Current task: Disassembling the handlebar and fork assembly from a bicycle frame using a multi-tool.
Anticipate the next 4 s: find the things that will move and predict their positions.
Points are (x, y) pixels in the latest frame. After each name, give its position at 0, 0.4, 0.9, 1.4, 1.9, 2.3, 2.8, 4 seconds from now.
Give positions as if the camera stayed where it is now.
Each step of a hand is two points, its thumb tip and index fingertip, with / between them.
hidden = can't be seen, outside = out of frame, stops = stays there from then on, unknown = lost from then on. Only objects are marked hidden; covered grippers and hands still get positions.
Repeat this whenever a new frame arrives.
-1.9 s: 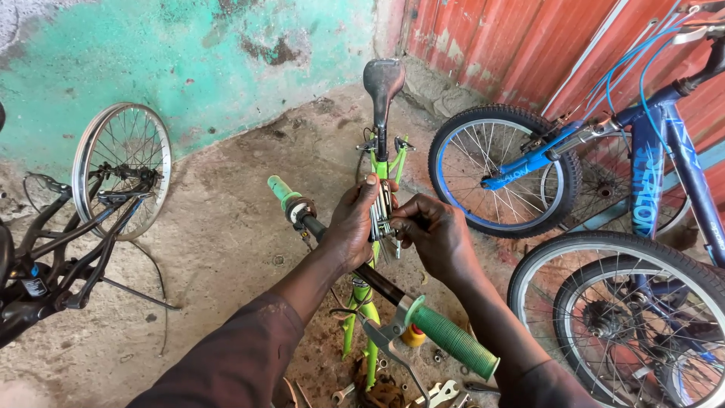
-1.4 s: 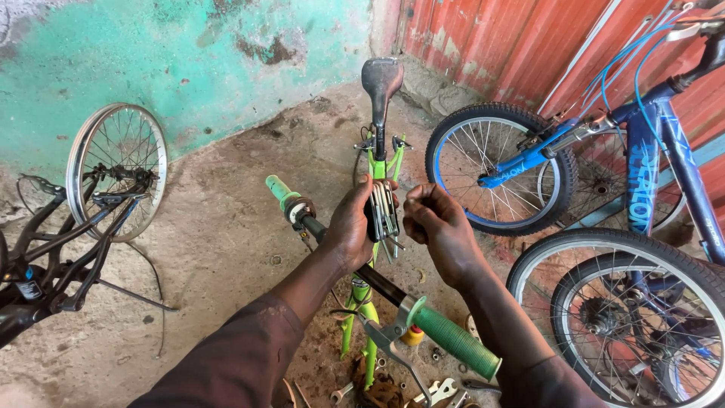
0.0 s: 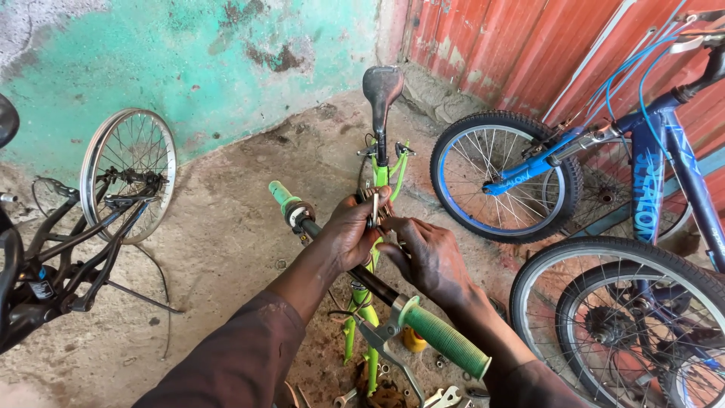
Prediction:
black folding multi-tool: (373, 210) (391, 214) (386, 212) (386, 214) (420, 202) (412, 207) (451, 215) (434, 214)
left hand: (383, 191)/(379, 198) (399, 190)/(396, 188) (394, 190)/(386, 187) (388, 187)/(387, 187) (369, 176)/(403, 212) (376, 182)/(415, 211) (398, 213)/(408, 202) (392, 227)/(409, 206)
right hand: (377, 245)/(380, 220) (404, 207)/(408, 207) (398, 214)/(398, 206) (400, 216)/(391, 214) (419, 197)/(418, 200) (438, 181)/(417, 189) (460, 181)/(448, 195) (418, 217)/(419, 215)

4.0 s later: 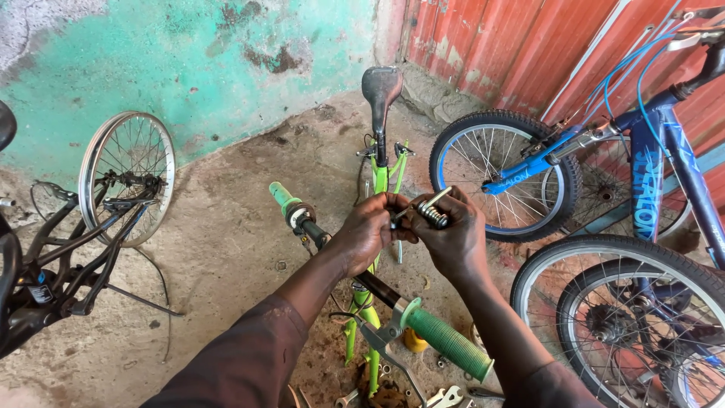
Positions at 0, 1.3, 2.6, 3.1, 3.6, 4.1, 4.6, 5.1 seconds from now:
black folding multi-tool: (432, 212) (417, 228) (398, 281) (398, 265) (393, 264) (392, 260) (391, 261) (398, 254)
green bicycle frame with handlebar and fork: (374, 258) (374, 258) (370, 253) (375, 247) (377, 240) stops
left hand: (390, 225)/(407, 205) (399, 223)/(408, 203) (341, 211)/(345, 209) (359, 218)/(350, 235) (371, 224)/(365, 241) (371, 227)/(368, 243) (373, 227)/(366, 243) (368, 232)/(366, 244)
right hand: (415, 215)/(416, 213) (404, 227)/(411, 225) (393, 254)/(384, 267) (395, 235)/(389, 253) (392, 237)/(383, 253) (398, 234)/(389, 248) (392, 236)/(385, 255) (367, 266)/(375, 263)

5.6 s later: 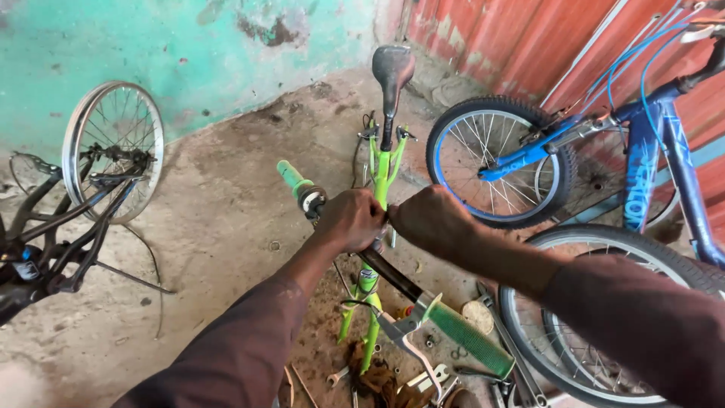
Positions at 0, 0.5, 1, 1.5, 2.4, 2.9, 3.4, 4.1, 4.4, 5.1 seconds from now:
black folding multi-tool: (391, 216) (413, 263) (408, 261) (407, 255) (409, 253) (425, 247) (397, 244) (418, 238) (417, 220) (422, 224)
left hand: (379, 210)/(367, 227) (375, 213)/(366, 232) (374, 212)/(360, 227) (373, 209)/(359, 228) (375, 210)/(372, 223) (374, 208)/(363, 227) (377, 208)/(367, 226) (395, 219)/(398, 213) (391, 221)/(392, 214) (391, 222)/(389, 215)
right hand: (416, 211)/(421, 228) (403, 248)/(395, 247) (406, 236)/(399, 238) (402, 231)/(392, 226) (405, 220)/(389, 235) (414, 223)/(408, 211) (383, 262)/(385, 245) (413, 215)/(410, 240) (407, 216)/(421, 240) (402, 237)/(415, 221)

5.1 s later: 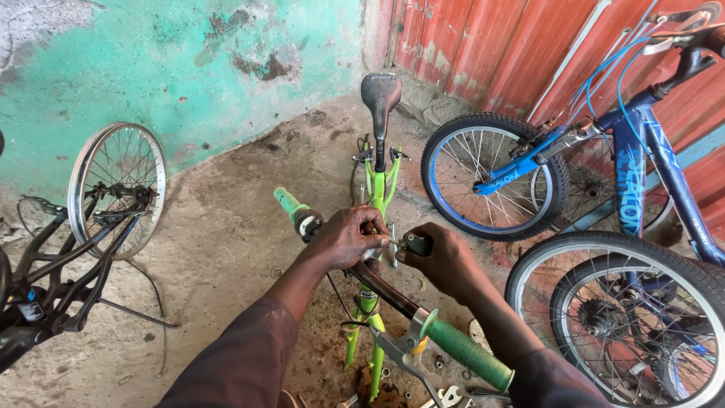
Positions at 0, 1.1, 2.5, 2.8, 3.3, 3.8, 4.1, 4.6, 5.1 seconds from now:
black folding multi-tool: (416, 244) (422, 267) (407, 256) (408, 258) (410, 267) (415, 251) (416, 259) (409, 253) (406, 250)
left hand: (384, 243)/(383, 236) (374, 227)/(366, 236) (366, 226)/(363, 236) stops
right hand: (397, 258)/(409, 240) (409, 256)/(409, 267) (397, 271)/(397, 242) (396, 268)/(393, 264) (411, 244)/(401, 264) (399, 259)/(403, 231) (429, 231)/(409, 250) (397, 260)/(399, 249) (398, 259)/(395, 262)

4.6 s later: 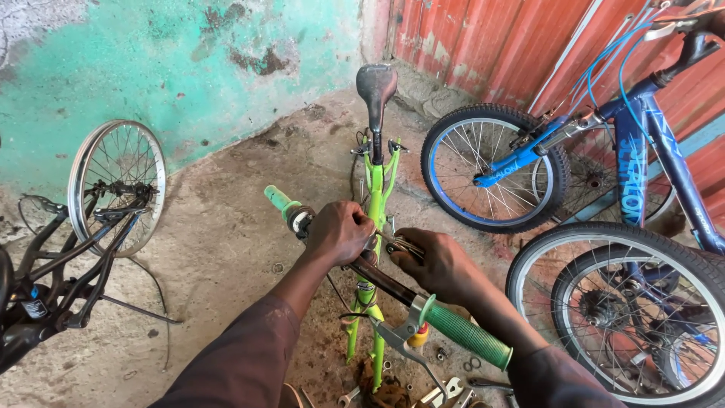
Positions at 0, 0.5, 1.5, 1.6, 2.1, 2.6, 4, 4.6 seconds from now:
black folding multi-tool: (407, 249) (403, 246) (428, 248) (444, 260) (474, 266) (496, 245) (445, 253) (473, 227)
green bicycle frame with handlebar and fork: (375, 224) (373, 226) (375, 229) (376, 228) (358, 223) (376, 221) (356, 212) (359, 221)
left hand: (364, 225)/(361, 234) (366, 222)/(363, 232) (368, 207)/(354, 221) (360, 212)/(336, 229) (337, 195)/(310, 227) (374, 255)/(345, 247) (389, 267)/(355, 242) (377, 244)/(348, 241)
right hand: (395, 256)/(396, 245) (395, 255)/(393, 259) (416, 254)/(419, 245) (423, 247)/(428, 246) (465, 242)/(464, 250) (478, 251)/(488, 246) (443, 264)/(452, 244) (457, 231)/(472, 211)

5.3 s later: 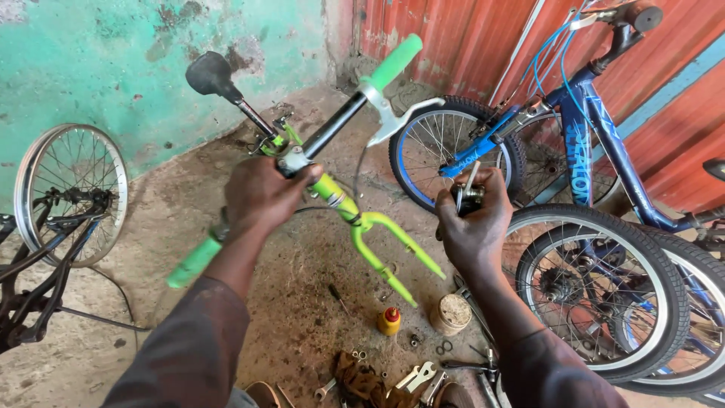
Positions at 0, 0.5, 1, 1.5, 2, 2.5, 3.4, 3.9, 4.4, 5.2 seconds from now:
black folding multi-tool: (468, 198) (414, 242) (421, 269) (409, 285) (457, 243) (500, 255) (446, 289) (381, 218) (393, 233) (398, 227)
green bicycle frame with handlebar and fork: (317, 181) (350, 189) (339, 197) (331, 194) (320, 214) (319, 238) (326, 239) stops
left hand: (309, 170)/(290, 191) (426, 203)/(393, 210) (397, 226)/(392, 233) (263, 135)/(278, 146) (247, 149)/(259, 162) (238, 175)/(240, 189) (483, 226)/(475, 267) (490, 257)/(489, 270) (495, 270)/(494, 277) (491, 269)/(489, 275)
right hand: (442, 193)/(455, 185) (429, 197)/(409, 219) (408, 221)/(413, 241) (390, 235)/(392, 252) (436, 224)/(449, 225) (456, 216)/(466, 221) (443, 267)/(435, 270) (399, 224)/(392, 226) (418, 218)/(412, 222) (421, 208)/(415, 213)

